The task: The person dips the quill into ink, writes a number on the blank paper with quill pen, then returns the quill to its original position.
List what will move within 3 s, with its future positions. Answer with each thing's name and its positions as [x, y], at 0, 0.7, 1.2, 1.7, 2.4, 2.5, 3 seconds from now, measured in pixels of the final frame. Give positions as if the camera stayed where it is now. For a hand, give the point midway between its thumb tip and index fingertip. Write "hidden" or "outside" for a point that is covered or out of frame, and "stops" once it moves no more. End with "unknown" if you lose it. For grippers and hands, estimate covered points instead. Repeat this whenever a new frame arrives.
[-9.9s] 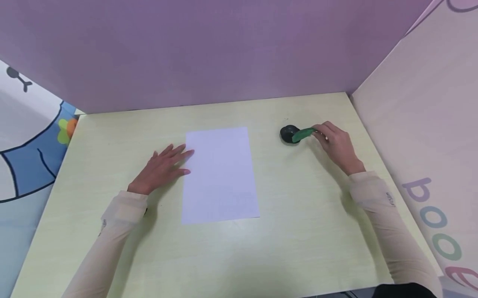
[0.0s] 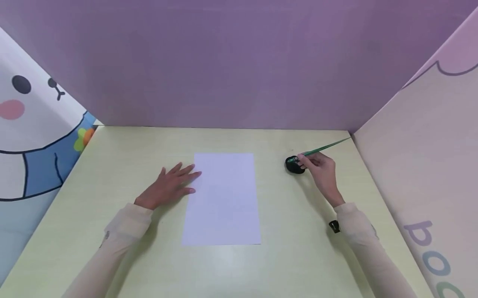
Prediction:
green feather quill pen: [318, 151] [316, 149] [313, 149] [309, 148] [304, 149] stops
right hand: [299, 157] [296, 157] [293, 157] [291, 157] [284, 157] stops

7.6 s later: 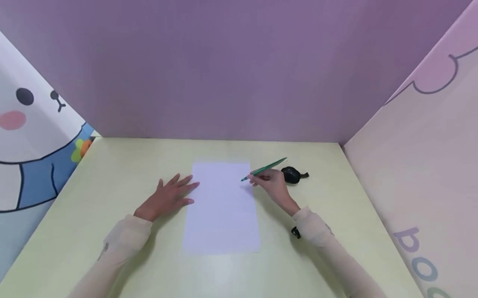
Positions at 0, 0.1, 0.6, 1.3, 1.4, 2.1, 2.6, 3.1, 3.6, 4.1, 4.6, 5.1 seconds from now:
green feather quill pen: [264, 169] [263, 170] [260, 171] [258, 171] [258, 172] [254, 173] [252, 173] [250, 173] [246, 174] [244, 173] [241, 171] [240, 173]
right hand: [249, 176] [249, 177] [245, 178] [244, 179] [244, 178] [240, 180] [239, 181] [235, 181] [234, 181] [232, 181] [230, 180] [228, 180]

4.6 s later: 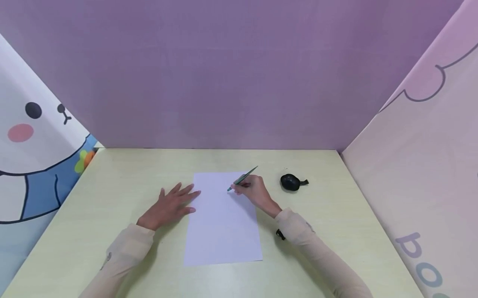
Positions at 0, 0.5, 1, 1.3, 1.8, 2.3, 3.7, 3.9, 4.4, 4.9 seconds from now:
right hand: [231, 187] [229, 187] [228, 186] [227, 187] [227, 186] [225, 187] [224, 190] [224, 191] stops

